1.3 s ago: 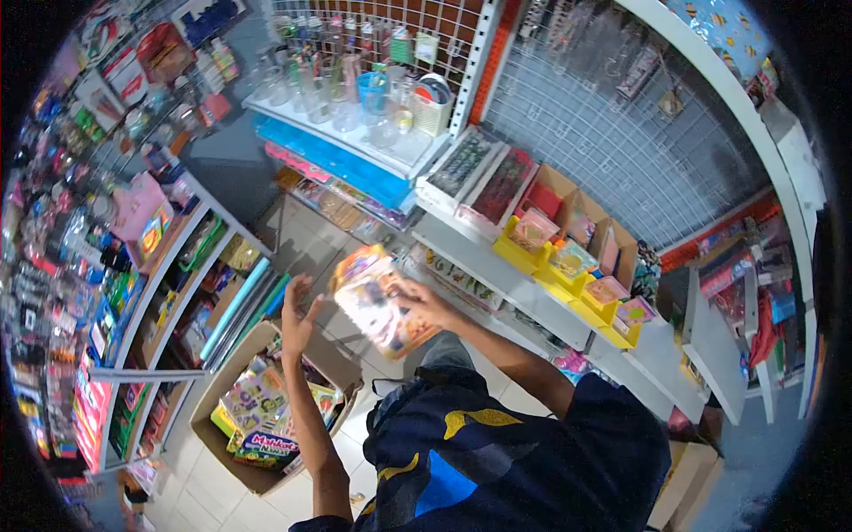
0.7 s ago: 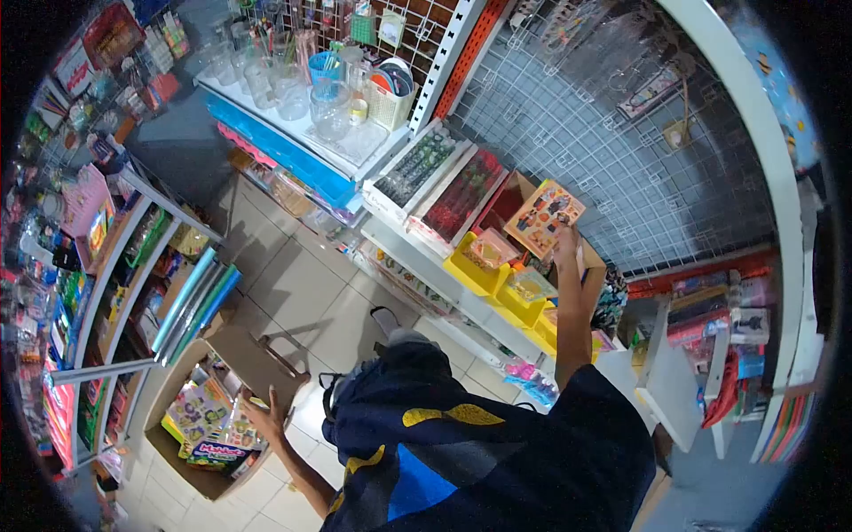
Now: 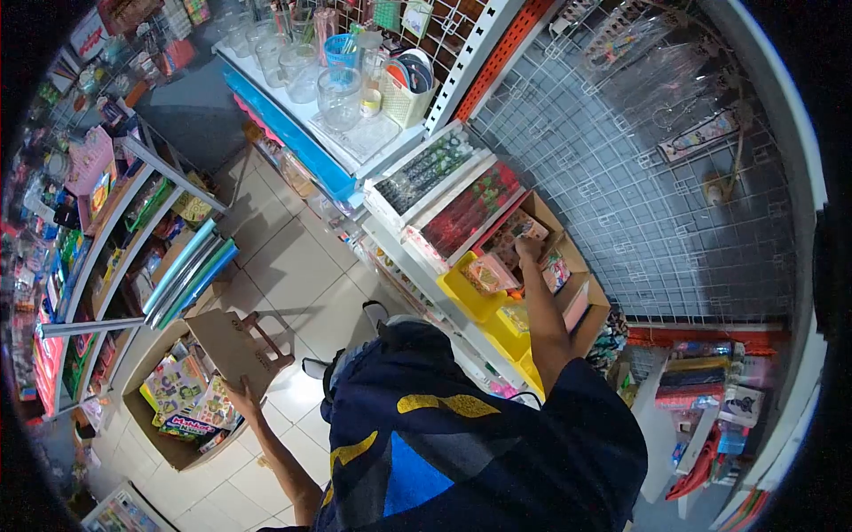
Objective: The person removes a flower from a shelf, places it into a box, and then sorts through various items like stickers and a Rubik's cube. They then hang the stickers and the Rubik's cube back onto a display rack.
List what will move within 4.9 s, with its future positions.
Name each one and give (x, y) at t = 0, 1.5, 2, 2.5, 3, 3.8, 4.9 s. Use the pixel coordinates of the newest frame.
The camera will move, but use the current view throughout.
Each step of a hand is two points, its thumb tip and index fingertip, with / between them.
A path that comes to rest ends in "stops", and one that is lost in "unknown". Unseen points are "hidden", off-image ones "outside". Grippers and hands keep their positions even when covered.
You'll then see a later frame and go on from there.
bunch of green sticker sheets: (177, 386) (177, 386) (177, 386) (177, 386) (186, 382) (186, 388) (197, 365)
left hand: (242, 375)/(219, 374) (242, 379)/(224, 375) (243, 427)/(227, 425) (249, 429)/(242, 425) stops
right hand: (519, 233)/(536, 238) (472, 179)/(476, 168) (223, 376)/(222, 371) (220, 395)/(205, 383) (220, 399)/(216, 391) (199, 377)/(195, 368) (196, 359)/(192, 342)

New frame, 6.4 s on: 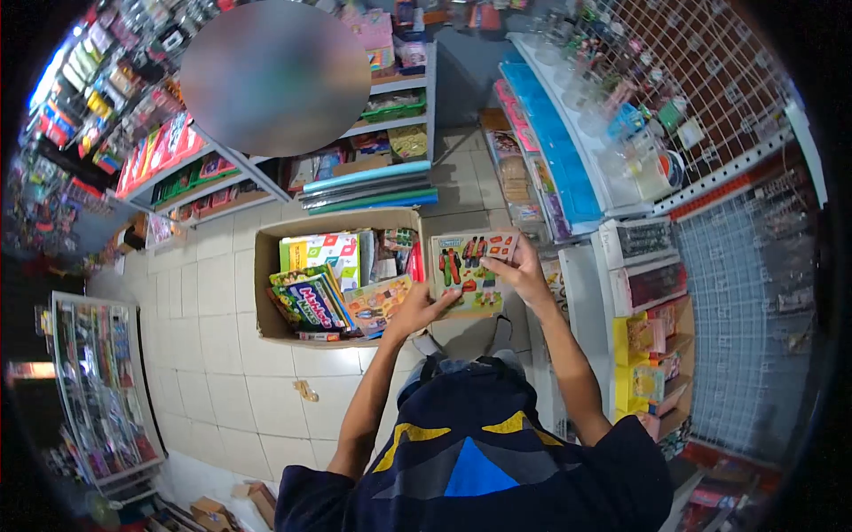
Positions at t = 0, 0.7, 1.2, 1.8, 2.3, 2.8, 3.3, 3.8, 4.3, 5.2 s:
bunch of green sticker sheets: (471, 274) (579, 284) (598, 301) (618, 335) (637, 333) (695, 336) (658, 328) hidden hidden hidden
left hand: (460, 295)/(454, 288) (557, 293)/(549, 289) (586, 307)/(581, 307) (625, 324)/(615, 324) (659, 307)/(657, 306) (606, 270)/(601, 267) (499, 292)/(496, 296) (478, 313)/(471, 309) (342, 328)/(321, 327) (339, 330)/(338, 320)
right hand: (485, 260)/(491, 232) (612, 292)/(611, 275) (645, 264)/(657, 252) (652, 322)/(649, 319) (665, 330)/(665, 323) (715, 344)/(712, 339) (675, 325)/(676, 332) (681, 309)/(684, 307) (615, 197)/(618, 185) (391, 294)/(387, 280)

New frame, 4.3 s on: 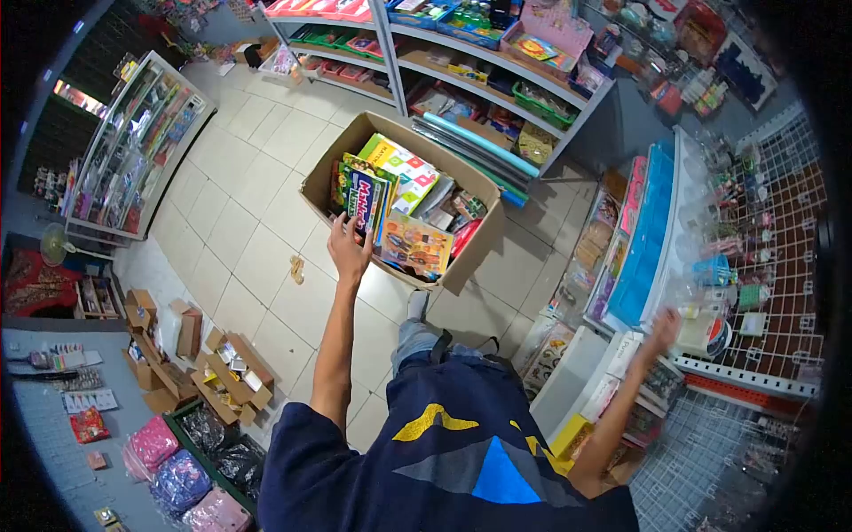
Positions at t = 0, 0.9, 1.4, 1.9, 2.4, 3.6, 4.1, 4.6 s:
orange dress-up sticker sheet: (415, 245) (413, 245) (425, 214) (430, 214) (495, 226) (569, 414) (596, 470) (602, 466)
green and pink sticker sheet: hidden hidden hidden (398, 217) (434, 208) hidden hidden hidden
left hand: (370, 232)/(355, 218) (366, 233)/(372, 225) (365, 232)/(372, 225) (385, 207)/(398, 206) (411, 214)/(416, 205) (560, 391)/(574, 386) (590, 395)/(598, 390) (501, 267)/(498, 256)
right hand: (661, 315)/(670, 308) (429, 242)/(435, 229) (443, 215)/(445, 206) (448, 222)/(450, 214) (503, 245)/(507, 236) (593, 439)/(600, 434) (603, 490)/(602, 483) (614, 474)/(614, 480)

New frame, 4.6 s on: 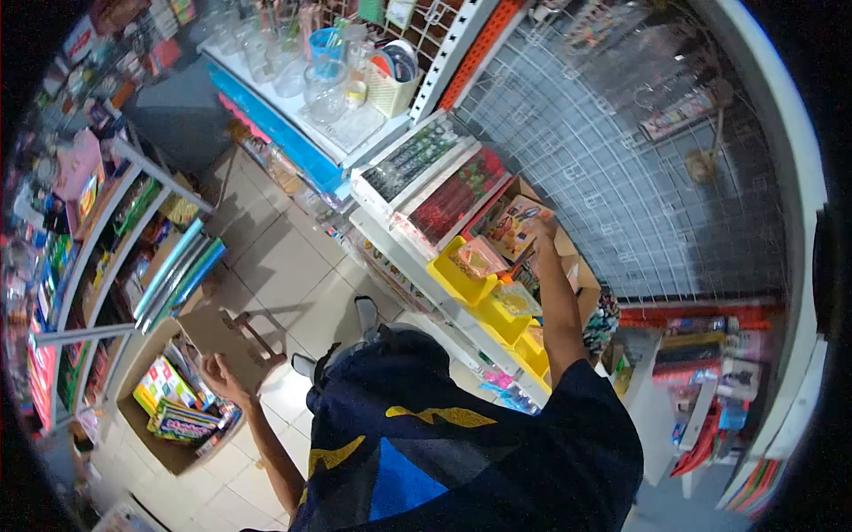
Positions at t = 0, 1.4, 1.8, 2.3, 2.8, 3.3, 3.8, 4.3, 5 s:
left hand: (216, 357)/(209, 354) (203, 463)/(217, 464) (200, 455)/(204, 450) stops
right hand: (532, 216)/(540, 215) (260, 248)/(258, 238) (216, 391)/(204, 377) (207, 393)/(195, 381) (172, 422)/(160, 414) (177, 423)/(161, 413) (186, 438)/(179, 429) (196, 377)/(193, 374) (236, 394)/(236, 381)

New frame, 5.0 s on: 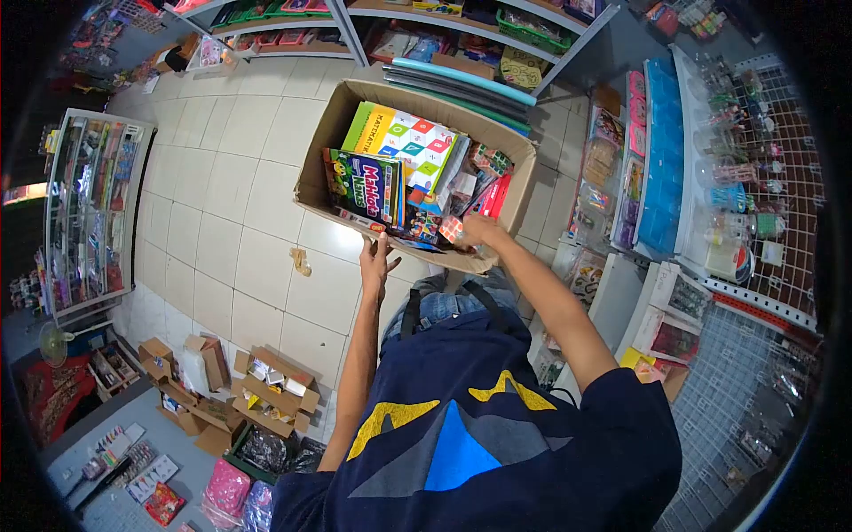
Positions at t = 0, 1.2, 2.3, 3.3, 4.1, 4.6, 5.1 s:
packaged Rubik's cube: (454, 231) (474, 230) (540, 232) (679, 347) (779, 356) stops
left hand: (385, 235)/(380, 231) (382, 236)/(374, 232) (534, 277)/(539, 222) (594, 269)/(601, 248) (523, 222)/(507, 199) (520, 219)/(504, 201) (502, 213)/(492, 193)
right hand: (463, 241)/(471, 233) (500, 230)/(504, 224) (585, 235)/(577, 237) (690, 356)/(697, 364) (779, 363)/(785, 372) (782, 357)/(788, 368) (782, 356)/(788, 366)

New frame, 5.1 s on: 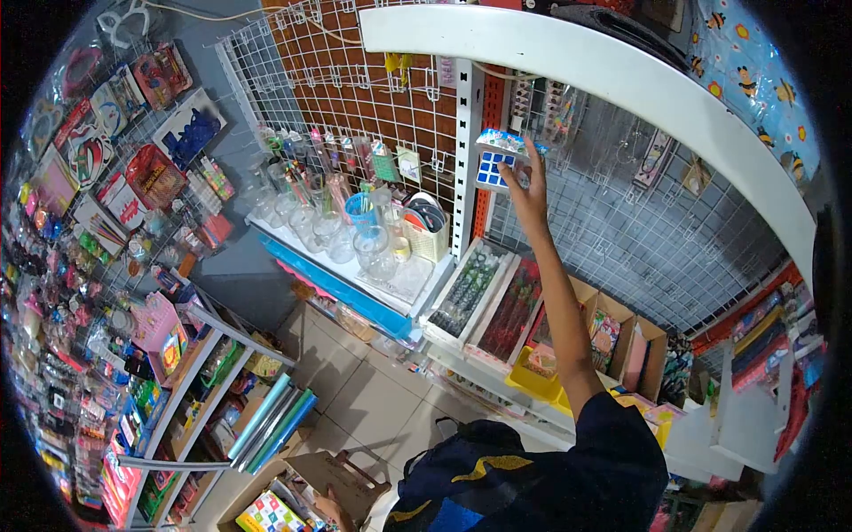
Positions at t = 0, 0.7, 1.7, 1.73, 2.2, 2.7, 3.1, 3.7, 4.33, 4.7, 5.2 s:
packaged Rubik's cube: (310, 495) (310, 495) (310, 495) (310, 495) (310, 495) (310, 495) (310, 495) (307, 499) (279, 513) (293, 510) (307, 501)
left hand: (330, 487)/(313, 488) (332, 487)/(315, 487) (330, 486)/(316, 487) (328, 484)/(314, 487) outside outside outside outside outside outside outside
right hand: (502, 167)/(523, 140) (510, 157)/(529, 142) (465, 257)/(472, 241) (452, 273)/(457, 261) (371, 472)/(365, 472) (294, 502)/(292, 501) (315, 504)/(300, 489) (309, 508)/(294, 487) (276, 496)/(267, 517) (288, 487)/(274, 502) (306, 496)/(301, 495)

